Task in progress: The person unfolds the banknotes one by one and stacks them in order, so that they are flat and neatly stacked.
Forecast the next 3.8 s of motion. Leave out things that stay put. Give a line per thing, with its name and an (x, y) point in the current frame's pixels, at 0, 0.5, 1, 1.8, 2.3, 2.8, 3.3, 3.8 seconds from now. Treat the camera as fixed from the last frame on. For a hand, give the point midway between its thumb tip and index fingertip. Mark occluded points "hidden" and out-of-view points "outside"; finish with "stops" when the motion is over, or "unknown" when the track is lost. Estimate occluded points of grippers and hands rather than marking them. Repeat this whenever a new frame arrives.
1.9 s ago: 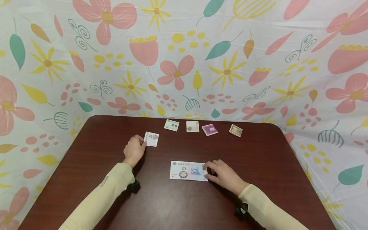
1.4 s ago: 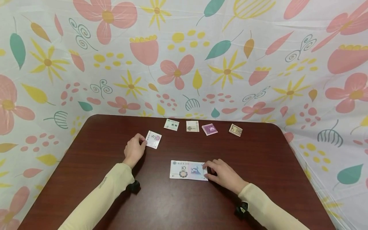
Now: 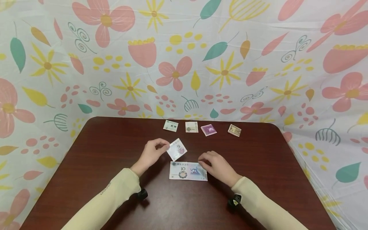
white and purple 5 banknote: (177, 149) (186, 162) (188, 162) (186, 157) stops
left hand: (175, 146) (186, 156) (187, 154) (185, 154) (184, 150) (184, 152) (183, 151) (179, 149)
right hand: (205, 163) (198, 154) (200, 154) (200, 150) (199, 149) (199, 148) (200, 147) (200, 150)

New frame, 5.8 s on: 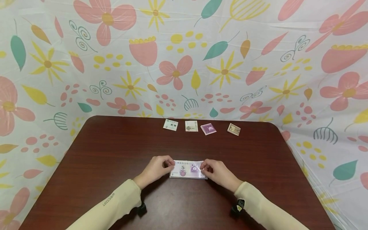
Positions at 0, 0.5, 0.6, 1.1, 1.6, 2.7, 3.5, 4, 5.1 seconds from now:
pale green 2 banknote: (171, 125) (171, 125) (171, 125) (171, 125) (171, 125) (171, 125) (171, 125) (170, 126) (176, 139)
left hand: (180, 166) (180, 166) (180, 166) (180, 167) (179, 159) (169, 126) (170, 127) (170, 127) (176, 141)

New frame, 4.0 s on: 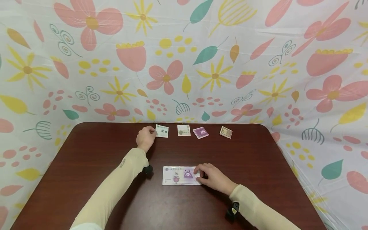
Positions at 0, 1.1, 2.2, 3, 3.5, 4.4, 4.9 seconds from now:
pale green 2 banknote: (162, 131) (168, 144) (179, 161) (182, 163) (183, 164) (182, 169) (181, 173)
left hand: (162, 132) (168, 146) (177, 162) (173, 165) (172, 166) (174, 169) (173, 174)
right hand: (202, 177) (202, 177) (196, 157) (205, 161) (205, 162) (202, 166) (201, 171)

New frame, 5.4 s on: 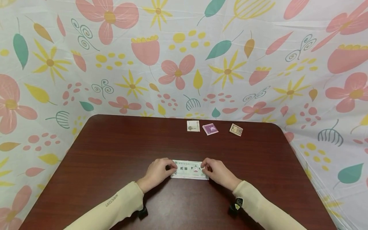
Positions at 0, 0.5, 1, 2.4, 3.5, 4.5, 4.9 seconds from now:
right hand: (209, 169) (208, 170) (208, 170) (207, 129) (203, 123) (203, 125) (201, 127)

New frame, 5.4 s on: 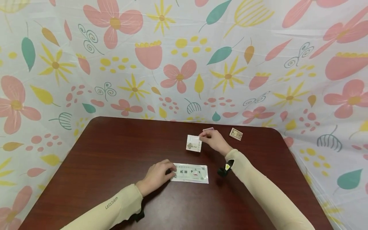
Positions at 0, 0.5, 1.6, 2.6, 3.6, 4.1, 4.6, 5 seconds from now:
cream 1 banknote: (194, 143) (196, 159) (194, 169) (188, 160) (188, 156) (191, 155) (190, 154) (190, 152)
left hand: (182, 172) (182, 173) (189, 168) (187, 162) (186, 159) (183, 157) (181, 156) (180, 156)
right hand: (205, 138) (205, 150) (198, 159) (200, 152) (201, 148) (205, 150) (207, 149) (211, 149)

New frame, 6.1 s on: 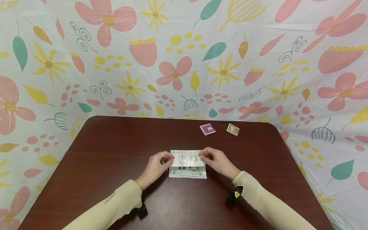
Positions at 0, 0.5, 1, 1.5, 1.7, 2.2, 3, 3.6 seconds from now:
cream 1 banknote: (187, 158) (188, 166) stops
left hand: (180, 160) (180, 166) stops
right hand: (207, 157) (207, 166) (206, 168) (206, 168) (206, 168) (211, 150) (217, 128) (215, 126)

